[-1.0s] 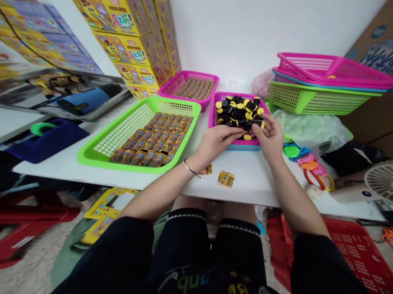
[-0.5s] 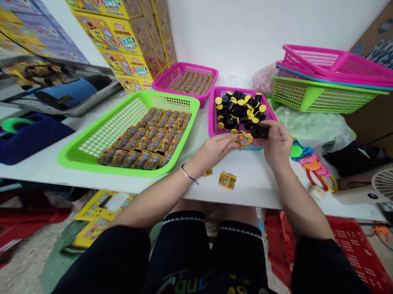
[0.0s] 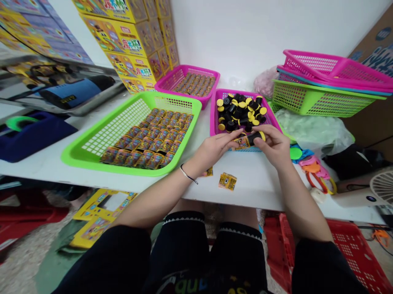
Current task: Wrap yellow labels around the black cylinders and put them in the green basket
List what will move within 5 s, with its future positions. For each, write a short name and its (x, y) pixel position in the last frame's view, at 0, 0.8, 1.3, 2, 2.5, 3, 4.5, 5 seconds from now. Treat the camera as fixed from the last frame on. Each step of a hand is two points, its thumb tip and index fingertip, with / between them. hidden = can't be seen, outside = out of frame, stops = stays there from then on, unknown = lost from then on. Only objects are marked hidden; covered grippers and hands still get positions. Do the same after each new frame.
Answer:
black cylinder with yellow cap: (256, 137) (243, 139) (238, 141) (231, 144) (185, 112) hidden hidden hidden
yellow printed label: (242, 142) (235, 143) (235, 144) (228, 148) (185, 114) hidden hidden hidden
black cylinder with yellow cap: hidden hidden hidden hidden hidden hidden (261, 125) (257, 135)
yellow printed label: hidden hidden hidden hidden (200, 163) (200, 163) (243, 141) (242, 143)
left hand: (237, 146)/(243, 131) (244, 149)/(226, 117) (243, 150)/(229, 120) (244, 153)/(235, 136) (188, 120)/(190, 117) (202, 126)/(206, 119) (244, 144)/(241, 130) (239, 143)/(238, 123)
right hand: (253, 141)/(251, 131) (247, 143)/(245, 130) (233, 154)/(238, 139) (233, 156)/(236, 147) (249, 135)/(248, 131) (243, 142)/(244, 137) (265, 131)/(267, 119) (262, 136)/(254, 125)

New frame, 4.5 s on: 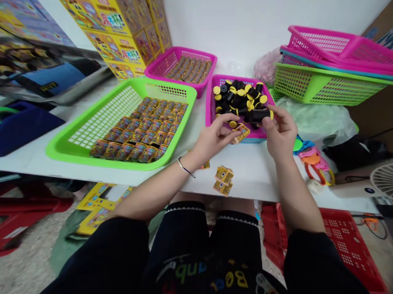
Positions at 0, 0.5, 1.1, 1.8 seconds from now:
black cylinder with yellow cap: (260, 115) (255, 127) (243, 136) (238, 133)
yellow printed label: (241, 132) (240, 135) (234, 137) (234, 136)
left hand: (241, 136)/(238, 120) (235, 135)/(234, 112) (244, 143)/(231, 100) (244, 142)/(222, 98)
right hand: (264, 122)/(266, 108) (260, 128)/(252, 115) (243, 146)/(244, 127) (233, 144)/(239, 129)

